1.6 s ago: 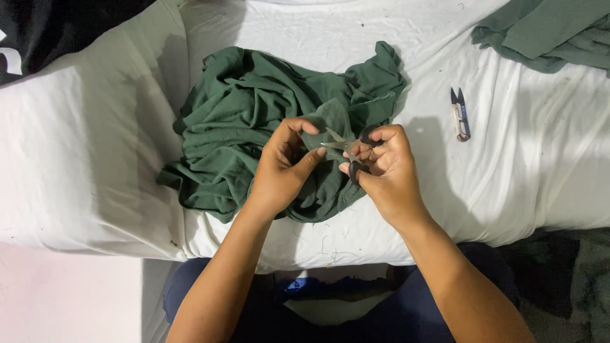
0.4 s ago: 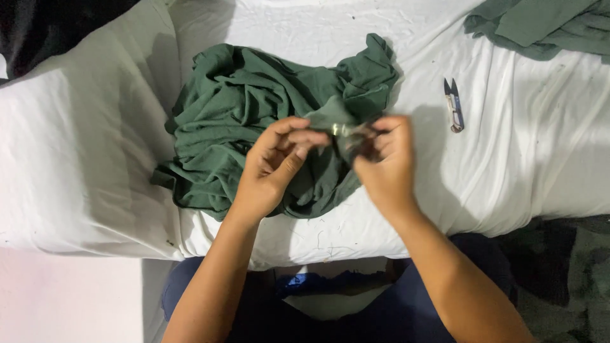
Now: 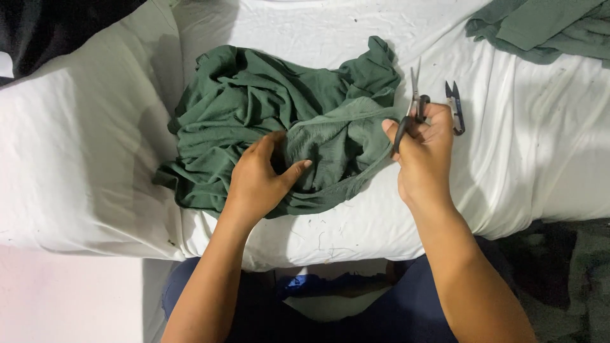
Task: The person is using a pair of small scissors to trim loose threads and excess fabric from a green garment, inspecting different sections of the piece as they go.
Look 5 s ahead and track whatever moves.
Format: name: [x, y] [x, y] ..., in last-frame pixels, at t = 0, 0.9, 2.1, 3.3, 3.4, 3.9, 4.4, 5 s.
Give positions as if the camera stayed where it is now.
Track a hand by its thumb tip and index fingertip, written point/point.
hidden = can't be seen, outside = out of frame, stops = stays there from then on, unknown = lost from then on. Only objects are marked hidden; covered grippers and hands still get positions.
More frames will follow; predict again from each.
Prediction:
green garment with black tag: [278, 126] [276, 126] [290, 133] [282, 126] [280, 123] [277, 123] [274, 124] [270, 124]
small black-handled scissors: [413, 110] [411, 106] [459, 108] [427, 105] [419, 105] [375, 150] [353, 158] [374, 164]
left hand: [306, 164]/[281, 137] [247, 125]/[251, 127] [323, 182]/[316, 148] [307, 164]/[286, 142] [308, 158]/[284, 138] [298, 154]/[295, 150] [316, 166]/[315, 159] [299, 157]/[296, 151]
right hand: [385, 120]/[415, 112] [386, 123]/[424, 107] [421, 107]/[435, 106] [397, 118]/[433, 108] [391, 123]/[424, 112] [340, 153]/[375, 133] [321, 159]/[352, 142] [342, 181]/[357, 152]

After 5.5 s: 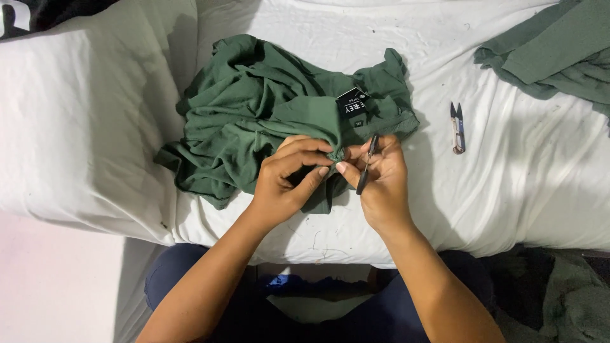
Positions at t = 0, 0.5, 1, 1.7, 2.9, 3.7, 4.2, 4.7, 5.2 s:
small black-handled scissors: [368, 162] [364, 163] [360, 158] [399, 119] [421, 124] [424, 120] [304, 183] [334, 163] [380, 139]
left hand: [326, 165]/[333, 159] [331, 164]/[333, 161] [328, 162]/[329, 156] [258, 131]/[259, 126] [283, 165]/[278, 126] [288, 163]/[278, 163] [282, 178]/[283, 158] [285, 184]/[282, 152] [331, 187]/[327, 148]
right hand: [340, 162]/[366, 150] [335, 165]/[359, 152] [332, 165]/[359, 151] [377, 131]/[407, 117] [394, 131]/[414, 122] [398, 124]/[429, 121] [301, 182]/[306, 173] [313, 174]/[330, 155] [365, 153]/[394, 129]

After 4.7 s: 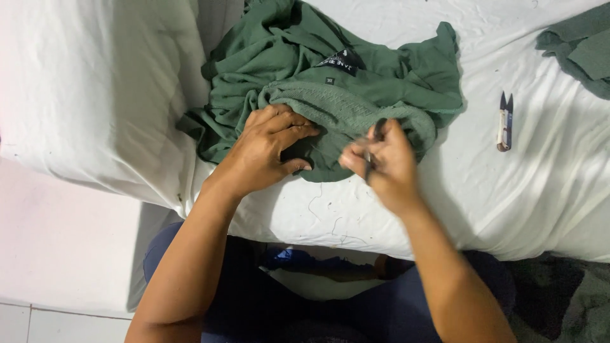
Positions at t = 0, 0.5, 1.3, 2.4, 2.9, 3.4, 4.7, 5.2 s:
green garment with black tag: [326, 93] [326, 92] [325, 94] [303, 102] [339, 90] outside [363, 52] [364, 49]
small black-handled scissors: [370, 151] [422, 127] [450, 95] [393, 126] [538, 87] outside [498, 113] [375, 139]
left hand: [313, 167]/[315, 132] [366, 177]/[366, 134] [319, 150]/[309, 140] [354, 192]/[352, 160] [276, 99]/[271, 67] unknown
right hand: [345, 160]/[367, 140] [403, 141]/[439, 118] [423, 95]/[445, 106] [378, 137]/[390, 125] [493, 81]/[531, 76] outside [456, 109]/[483, 111] [383, 148]/[391, 128]

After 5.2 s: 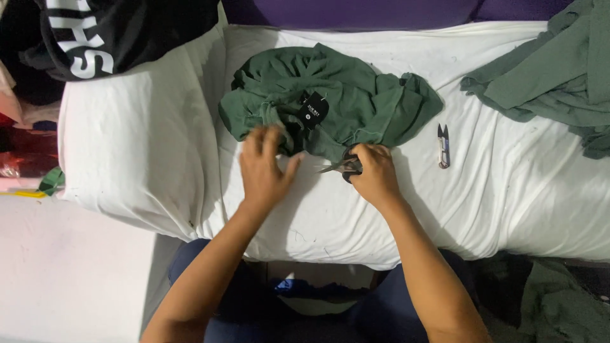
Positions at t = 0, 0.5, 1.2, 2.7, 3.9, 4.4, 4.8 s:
green garment with black tag: [326, 100] [323, 114] [322, 118] [314, 122] [318, 119] [323, 117] [336, 121]
small black-handled scissors: [344, 165] [383, 163] [362, 148] [382, 169] [324, 189] [388, 167] [417, 161]
left hand: [299, 160]/[281, 136] [267, 166]/[263, 162] [265, 157]/[246, 142] [226, 154]/[219, 153] [312, 199]/[311, 196] [258, 169]/[247, 139] [291, 156]/[295, 134]
right hand: [351, 171]/[355, 155] [373, 173]/[385, 159] [344, 162]/[364, 139] [372, 179]/[380, 168] [305, 203]/[316, 179] [360, 188]/[371, 169] [391, 168]/[402, 158]

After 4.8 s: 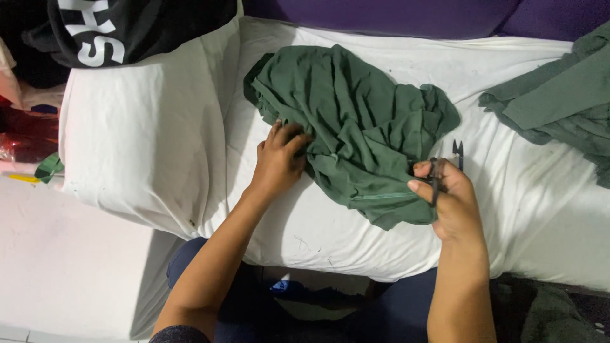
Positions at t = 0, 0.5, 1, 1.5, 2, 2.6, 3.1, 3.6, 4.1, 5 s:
green garment with black tag: [353, 129] [352, 129] [349, 129] [345, 136] [353, 136] [382, 120] [346, 83] [329, 118] [346, 131] [372, 140]
small black-handled scissors: [436, 179] [376, 188] [382, 185] [466, 147] [361, 195] [509, 99] [550, 88] [462, 105] [378, 186] [439, 177]
left hand: [301, 161]/[308, 138] [263, 153]/[251, 159] [251, 111]/[256, 118] [227, 130]/[234, 137] [335, 178]/[338, 179] [261, 52]/[261, 50] [228, 99]/[223, 91] [249, 168]/[261, 157] [349, 204]/[363, 203] [266, 121]/[259, 113]
right hand: [408, 184]/[419, 174] [384, 207]/[391, 187] [398, 203]/[398, 176] [440, 150]/[470, 150] [347, 200]/[365, 190] [489, 116]/[519, 101] [520, 101]/[556, 90] [443, 124]/[470, 117] [355, 181]/[369, 184] [414, 175]/[438, 179]

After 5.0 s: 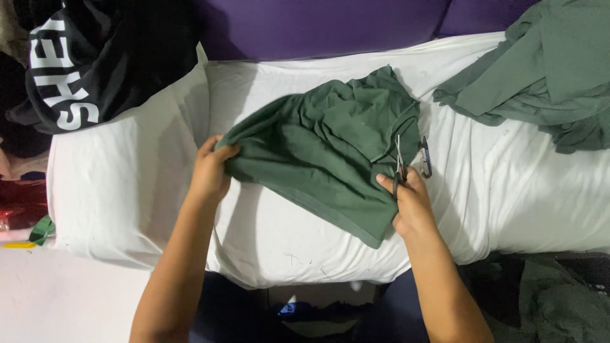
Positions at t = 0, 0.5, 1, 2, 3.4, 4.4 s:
green garment with black tag: [335, 148] [337, 129] [318, 65] [296, 139] [297, 143] [293, 134]
small black-handled scissors: [399, 170] [471, 55] [438, 93] [392, 148] [338, 178] [311, 153]
left hand: [239, 149]/[232, 143] [190, 146]/[182, 141] [125, 106]/[109, 91] [239, 199]/[225, 186] [297, 208]/[294, 208] [294, 204]/[298, 197]
right hand: [377, 172]/[399, 172] [433, 83]/[458, 75] unknown

